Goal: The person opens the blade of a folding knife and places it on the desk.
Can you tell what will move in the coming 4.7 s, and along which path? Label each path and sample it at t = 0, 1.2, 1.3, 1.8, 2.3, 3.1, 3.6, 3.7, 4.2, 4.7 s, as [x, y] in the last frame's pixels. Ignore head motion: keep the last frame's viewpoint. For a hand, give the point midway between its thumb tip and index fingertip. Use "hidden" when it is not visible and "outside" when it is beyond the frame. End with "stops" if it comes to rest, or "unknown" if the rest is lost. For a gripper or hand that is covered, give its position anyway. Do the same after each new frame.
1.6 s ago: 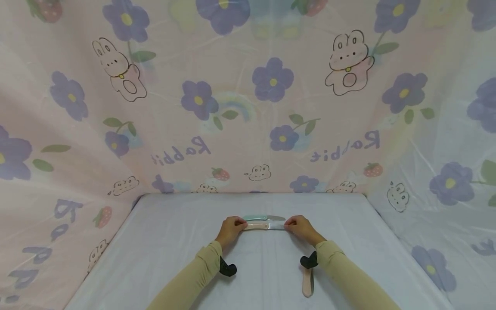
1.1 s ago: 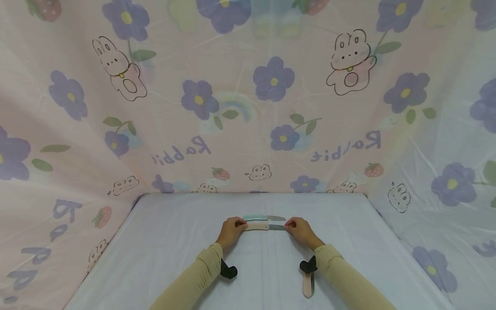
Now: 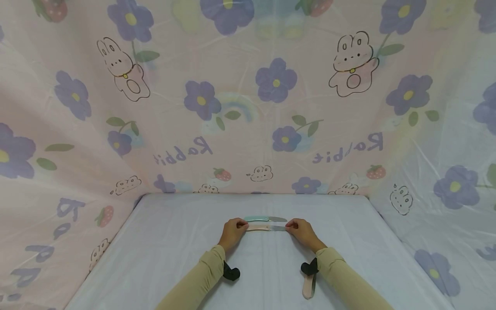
pink-handled folding knife: [309, 282] [309, 282] [309, 282] [309, 282] [309, 282] [312, 281] [313, 282] [313, 282] [314, 281] [313, 264]
left hand: [250, 227] [269, 233] [272, 236] [293, 257] [306, 275] [312, 283] [313, 285] [314, 286] [314, 284] [310, 270]
right hand: [289, 230] [327, 247] [330, 250] [330, 274] [327, 285] [321, 286] [318, 284] [317, 284] [319, 285] [318, 267]

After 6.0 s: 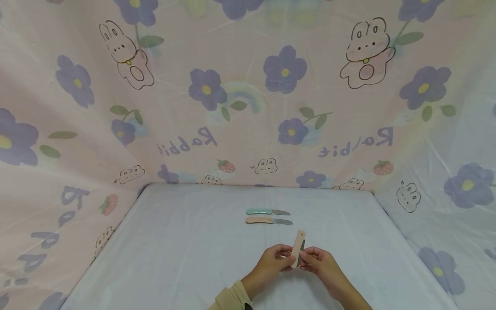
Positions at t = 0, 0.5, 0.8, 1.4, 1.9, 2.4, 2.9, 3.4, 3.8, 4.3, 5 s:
pink-handled folding knife: [298, 249] [295, 250] [294, 251] [293, 251] [290, 248] [288, 247] [286, 248] [283, 253] [281, 259] [280, 269] [276, 254]
left hand: [298, 256] [294, 256] [292, 257] [288, 258] [283, 257] [279, 255] [272, 255] [268, 257] [267, 261] [264, 267] [258, 248]
right hand: [303, 256] [301, 258] [300, 258] [301, 261] [303, 259] [305, 257] [305, 256] [304, 258] [303, 262] [301, 270] [302, 256]

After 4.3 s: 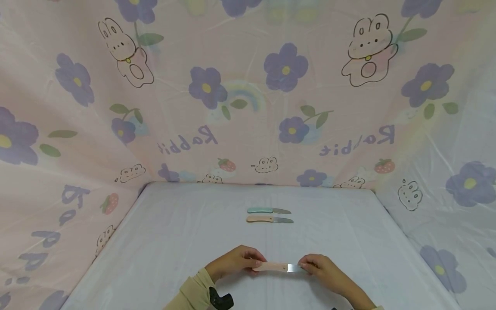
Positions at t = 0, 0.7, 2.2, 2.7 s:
pink-handled folding knife: [281, 268] [277, 253] [270, 227] [271, 228]
left hand: [265, 265] [259, 247] [255, 227] [255, 227]
right hand: [302, 268] [303, 255] [294, 230] [292, 231]

